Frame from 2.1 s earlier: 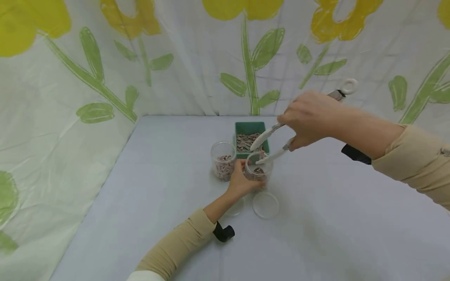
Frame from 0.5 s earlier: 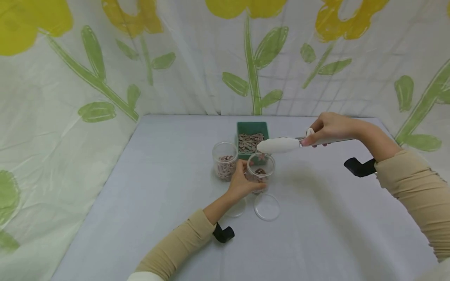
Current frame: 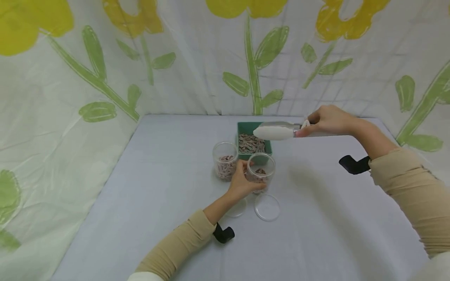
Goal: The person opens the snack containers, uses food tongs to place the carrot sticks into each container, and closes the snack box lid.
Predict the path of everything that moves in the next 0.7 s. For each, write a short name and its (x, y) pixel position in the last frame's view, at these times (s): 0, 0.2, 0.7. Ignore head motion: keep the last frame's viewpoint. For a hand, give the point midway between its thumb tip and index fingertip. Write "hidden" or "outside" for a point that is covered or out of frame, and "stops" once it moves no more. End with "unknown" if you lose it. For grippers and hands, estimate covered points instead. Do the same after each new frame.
white-tipped metal food tongs: (306, 130) (301, 124) (267, 132)
right hand: (302, 136) (289, 130) (260, 137)

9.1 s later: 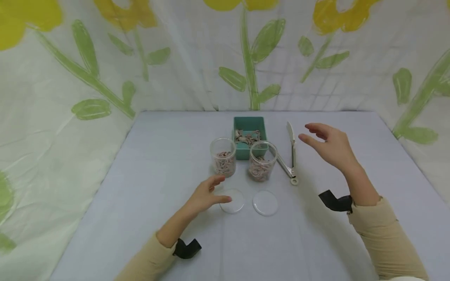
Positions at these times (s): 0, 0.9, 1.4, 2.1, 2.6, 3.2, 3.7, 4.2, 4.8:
clear plastic snack jar: (223, 158) (223, 157) (216, 167) (231, 207) (232, 216) (229, 178) (251, 202) (238, 175) (244, 187)
round clear plastic lid: (232, 201) (231, 201) (256, 183) (250, 191) (251, 197) (243, 171) (255, 187) (243, 160) (248, 171)
left hand: (225, 184) (219, 156) (215, 165) (236, 200) (239, 208) (230, 179) (246, 200) (236, 173) (241, 183)
right hand: (298, 134) (228, 201) (251, 182) (250, 189) (251, 195) (244, 170) (256, 181) (243, 159) (245, 166)

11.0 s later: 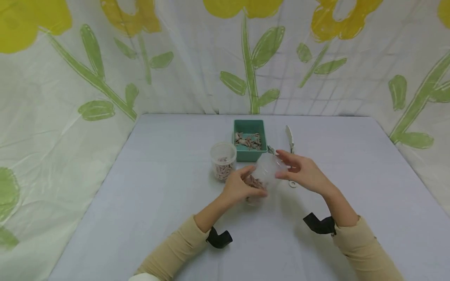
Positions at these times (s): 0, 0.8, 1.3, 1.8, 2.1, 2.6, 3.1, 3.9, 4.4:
clear plastic snack jar: (262, 181) (262, 169) (267, 183) (262, 178) (263, 186) (264, 178) (263, 174) (260, 164) (260, 163)
round clear plastic lid: (272, 167) (267, 153) (273, 166) (271, 165) (273, 174) (273, 166) (267, 165) (262, 158) (261, 156)
left hand: (261, 179) (259, 167) (264, 180) (259, 178) (262, 184) (262, 178) (262, 176) (256, 166) (254, 166)
right hand: (272, 161) (269, 151) (269, 160) (263, 161) (257, 172) (263, 159) (260, 162) (257, 161) (256, 160)

